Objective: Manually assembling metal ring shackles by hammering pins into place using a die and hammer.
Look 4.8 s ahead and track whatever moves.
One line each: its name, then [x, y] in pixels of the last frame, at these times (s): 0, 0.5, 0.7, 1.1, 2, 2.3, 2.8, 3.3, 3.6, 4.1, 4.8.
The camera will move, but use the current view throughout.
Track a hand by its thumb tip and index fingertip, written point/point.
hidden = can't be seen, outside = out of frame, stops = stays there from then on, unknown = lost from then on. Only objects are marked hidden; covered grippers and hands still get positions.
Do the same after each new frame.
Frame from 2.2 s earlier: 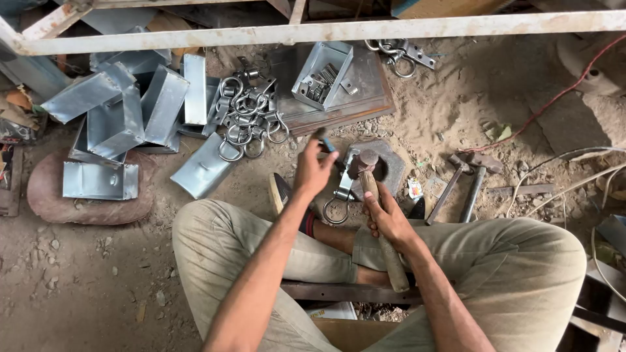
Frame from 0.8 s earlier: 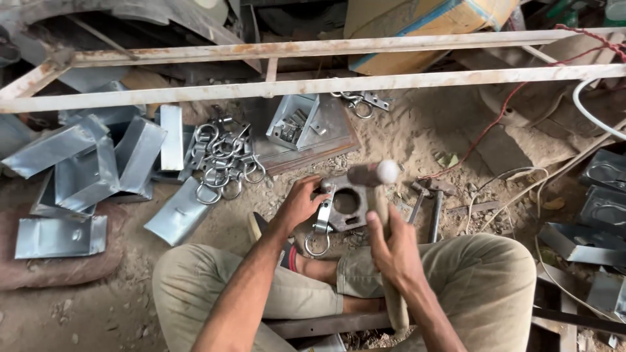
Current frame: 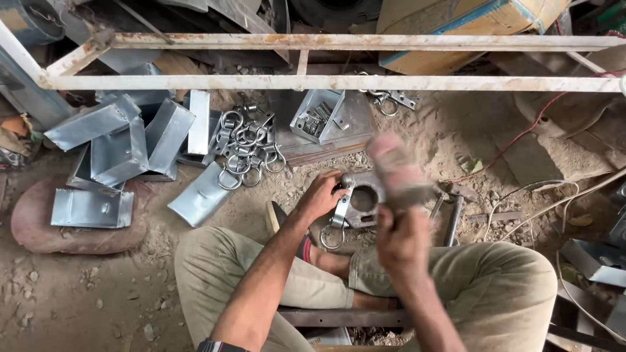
wooden-handled sledge hammer: [403, 200] [375, 204] [360, 202] [356, 191] [363, 195] [362, 192] [364, 189] [363, 190] [363, 189] [368, 205] [375, 195]
blue steel punch: [344, 183] [341, 177] [339, 180] [321, 171] [308, 162] [307, 169] [318, 164] [342, 166] [349, 168] [340, 166] [342, 167]
steel ring shackle with strap: [338, 217] [338, 217] [338, 211] [339, 205] [329, 203] [334, 203] [340, 200] stops
left hand: [348, 190]/[346, 179] [345, 188]/[344, 176] [343, 188]/[340, 179] [329, 179]/[327, 173] [334, 177]/[317, 174] [332, 175]/[317, 177] [339, 173]/[323, 177] [346, 174]/[346, 166] [351, 177]/[353, 172] [347, 177]/[351, 174] [345, 176]/[346, 168]
right hand: [383, 211]/[392, 208] [351, 213]/[369, 212] [339, 213]/[361, 209] [334, 206]/[357, 202] [333, 206]/[360, 199] [336, 204]/[363, 200] [340, 202]/[363, 198] [341, 202]/[362, 197] [341, 201]/[363, 197] [361, 204]/[364, 214] [370, 198]/[379, 203]

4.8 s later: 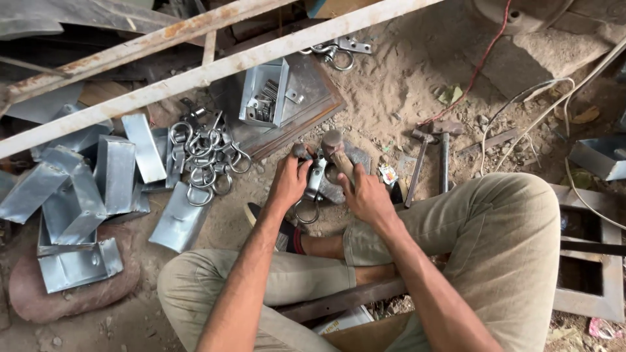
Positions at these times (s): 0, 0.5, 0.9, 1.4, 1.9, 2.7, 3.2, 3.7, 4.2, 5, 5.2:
wooden-handled sledge hammer: [346, 171] [343, 170] [346, 168] [345, 164] [362, 173] [390, 158] [367, 177] [367, 160] [337, 168] [348, 164] [351, 176]
blue steel punch: [302, 154] [304, 161] [317, 157] [312, 160] [312, 161] [321, 163] [338, 175] [302, 149] [294, 159] [305, 167] [304, 163]
left hand: [309, 163]/[307, 154] [310, 168]/[309, 158] [323, 166]/[323, 158] [318, 167]/[320, 162] [319, 170]/[321, 159] [328, 173]/[330, 165] [336, 180]/[341, 165] [315, 159]/[313, 152] [306, 164]/[303, 159] [313, 170]/[308, 162] [310, 167]/[307, 161]
right hand: [341, 177]/[354, 178] [337, 175]/[352, 169] [340, 173]/[354, 171] [338, 169]/[350, 168] [354, 180]/[369, 182] [375, 167]/[387, 166] [356, 186]/[366, 190] [359, 163]/[370, 171] [332, 175]/[346, 170] [340, 168]/[357, 180] [346, 181]/[360, 190]

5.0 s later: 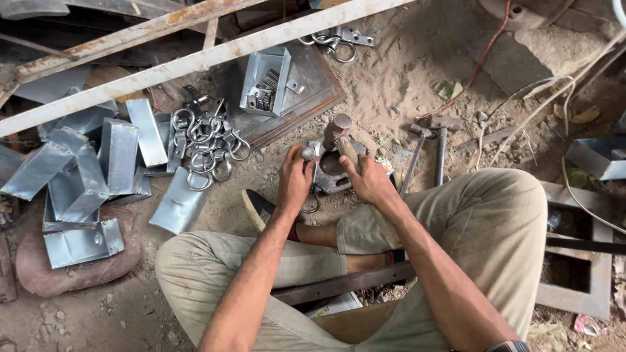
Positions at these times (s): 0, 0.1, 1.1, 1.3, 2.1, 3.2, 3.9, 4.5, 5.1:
wooden-handled sledge hammer: [350, 154] [353, 166] [414, 172] stops
blue steel punch: [307, 155] [307, 152] [312, 136] [313, 135] [304, 144] [311, 127] [327, 122] [324, 122] [326, 128]
steel ring shackle with strap: [311, 178] [311, 178] [311, 178] [315, 182] [359, 156] [332, 167] stops
left hand: [315, 160]/[311, 152] [313, 157]/[310, 150] [319, 146]/[312, 143] [321, 146]/[315, 142] [316, 150]/[310, 148] [325, 131]/[321, 131] [338, 132]/[335, 127] [334, 130]/[332, 125] [335, 138]/[333, 133]
right hand: [342, 158]/[358, 172] [347, 172]/[361, 181] [361, 173]/[369, 169] [304, 198]/[312, 201] [363, 174]/[373, 165] [339, 179]/[331, 164] [348, 178]/[337, 164] stops

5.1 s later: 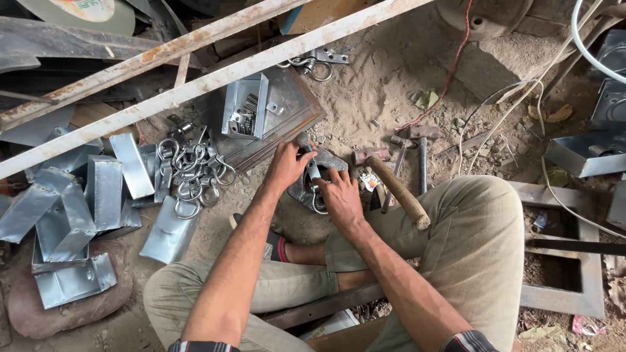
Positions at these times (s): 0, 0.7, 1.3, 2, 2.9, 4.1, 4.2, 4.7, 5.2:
wooden-handled sledge hammer: [390, 182] [405, 167] [330, 153] [328, 163] [323, 152] [342, 151] [350, 154] [370, 199] [373, 197]
blue steel punch: [304, 145] [309, 150] [313, 149] [310, 146] [312, 142] [320, 140] [317, 150] [276, 135] [301, 135]
left hand: [314, 154]/[311, 149] [317, 154]/[316, 149] [321, 155]/[318, 152] [319, 153]/[314, 155] [316, 152]/[312, 153] [326, 148]/[322, 146] [323, 148]/[321, 145] [292, 140]/[289, 138] [312, 147]/[307, 143]
right hand: [327, 191]/[315, 178] [398, 166]/[396, 156] [314, 158]/[337, 138] [331, 167]/[350, 165] [308, 154]/[329, 142] [340, 162]/[359, 159] [351, 164]/[368, 162] [370, 189]/[367, 205] [371, 189]/[369, 207]

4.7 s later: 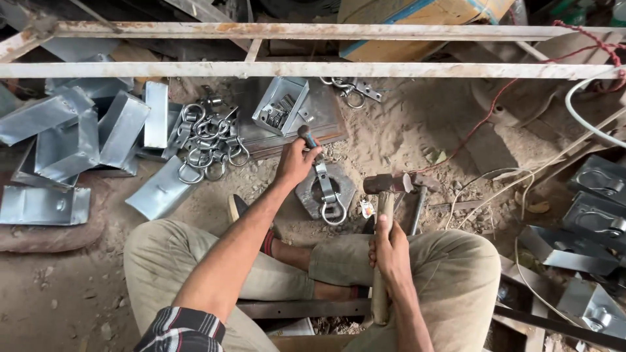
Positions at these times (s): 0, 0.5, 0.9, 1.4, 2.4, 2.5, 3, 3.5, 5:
wooden-handled sledge hammer: [384, 223] [385, 222] [385, 222] [382, 223] [367, 176] [356, 178] [356, 181] [355, 177] [394, 207]
blue steel punch: [308, 139] [328, 147] [322, 139] [331, 143] [339, 159] [332, 165] [334, 166] [332, 164] [255, 189]
left hand: [321, 148]/[318, 145] [333, 161]/[328, 156] [328, 153]/[324, 149] [333, 157]/[329, 154] [339, 170]/[336, 165] [338, 174]/[334, 169] [339, 173]/[336, 166] [338, 172]/[336, 165] [292, 192]/[287, 192]
right hand: [384, 215]/[374, 229] [385, 215]/[374, 231] [388, 215]/[375, 230] [384, 216]/[372, 232] [356, 184]/[364, 186] [349, 189]/[357, 194] [352, 185]/[367, 186] [349, 184]/[364, 184] [387, 198]/[385, 216]

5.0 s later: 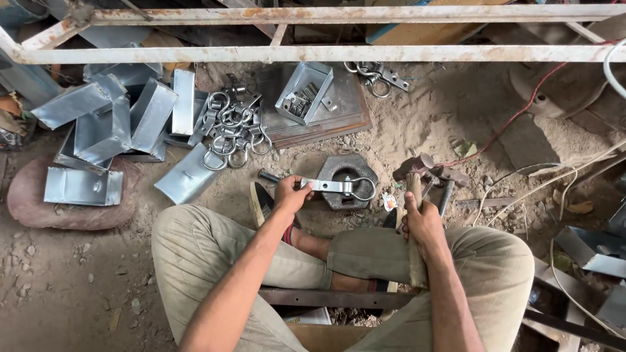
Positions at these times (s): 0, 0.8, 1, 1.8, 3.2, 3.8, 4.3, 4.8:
wooden-handled sledge hammer: [415, 203] [411, 203] [406, 210] [368, 209] [362, 204] [379, 176] [362, 167] [379, 205]
steel ring shackle with strap: [339, 187] [353, 181] [365, 180] [301, 190] [332, 199] [331, 193] stops
left hand: [311, 185]/[307, 185] [321, 200]/[321, 195] [322, 192]/[318, 189] [330, 179]/[341, 176] [346, 205]/[344, 212] [344, 199]/[340, 204] [343, 200]/[339, 207] [355, 202]/[351, 214]
right hand: [407, 194]/[405, 213] [404, 199]/[405, 215] [399, 207]/[417, 204] [330, 201]/[328, 188] [364, 209]/[366, 212] [382, 193]/[381, 194] [371, 175]/[369, 191] [392, 203]/[384, 225]

